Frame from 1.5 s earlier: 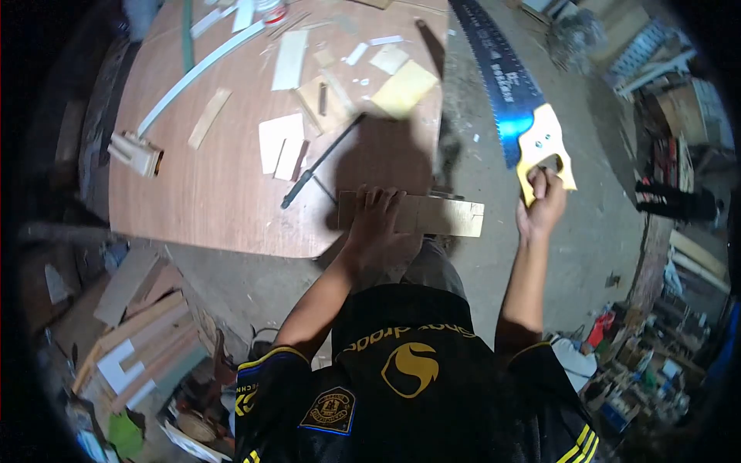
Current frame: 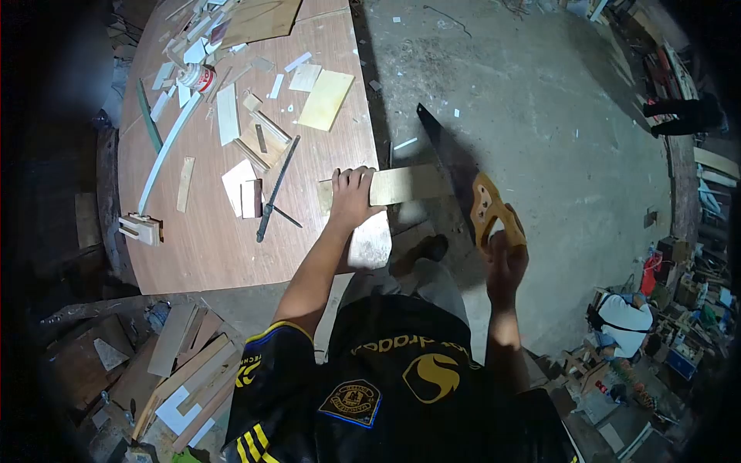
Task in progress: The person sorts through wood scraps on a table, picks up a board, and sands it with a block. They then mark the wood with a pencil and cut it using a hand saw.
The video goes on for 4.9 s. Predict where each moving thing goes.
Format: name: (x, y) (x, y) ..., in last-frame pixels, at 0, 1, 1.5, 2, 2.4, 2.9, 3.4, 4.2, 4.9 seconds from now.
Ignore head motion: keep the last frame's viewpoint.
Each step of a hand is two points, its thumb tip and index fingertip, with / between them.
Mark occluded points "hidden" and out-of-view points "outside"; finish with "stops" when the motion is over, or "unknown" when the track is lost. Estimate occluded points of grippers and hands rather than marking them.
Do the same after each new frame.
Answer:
hand saw with yellow handle: (469, 185) (509, 161) (496, 214) (470, 203) (438, 200) (417, 180) (395, 163) (393, 161) (387, 156)
left hand: (382, 209)/(372, 170) (379, 208)/(371, 168) (382, 209)/(370, 169) (384, 207)/(371, 166) (385, 205)/(373, 166) (380, 173)/(373, 164) (378, 167)/(375, 160) (379, 162)/(374, 162) (376, 158)/(372, 159)
right hand: (501, 233)/(505, 211) (540, 228)/(551, 203) (523, 281)/(536, 256) (504, 270)/(519, 243) (468, 259)/(482, 234) (435, 231)/(446, 213) (412, 201)/(418, 182) (410, 199)/(415, 181) (397, 202)/(404, 179)

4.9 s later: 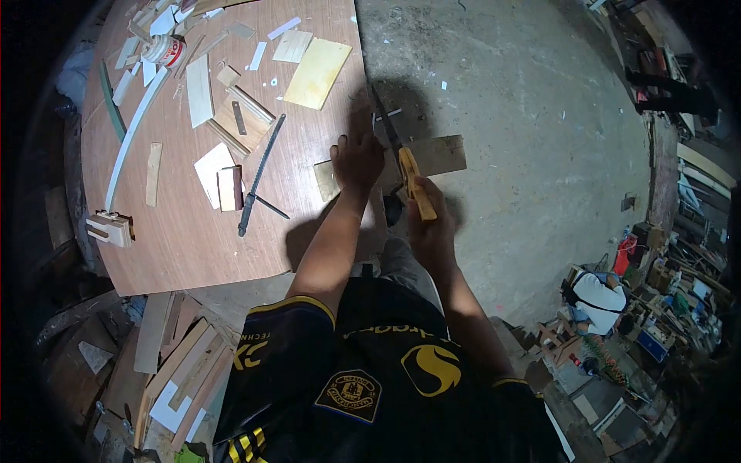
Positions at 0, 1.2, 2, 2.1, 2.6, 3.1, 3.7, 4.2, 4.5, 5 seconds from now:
hand saw with yellow handle: (401, 150) (401, 143) (403, 150) (401, 151) (415, 215) (462, 233) (403, 140) (398, 134) (402, 143) (457, 284)
left hand: (375, 142)/(369, 143) (369, 134)/(359, 111) stops
right hand: (411, 204)/(419, 179) (411, 196)/(414, 177) (405, 205)/(411, 185) (403, 207)/(409, 188) (418, 282)/(425, 266) (465, 323)/(476, 311) (420, 192)/(424, 173) (406, 183)/(410, 164) (406, 200)/(410, 182) (462, 371)/(472, 366)

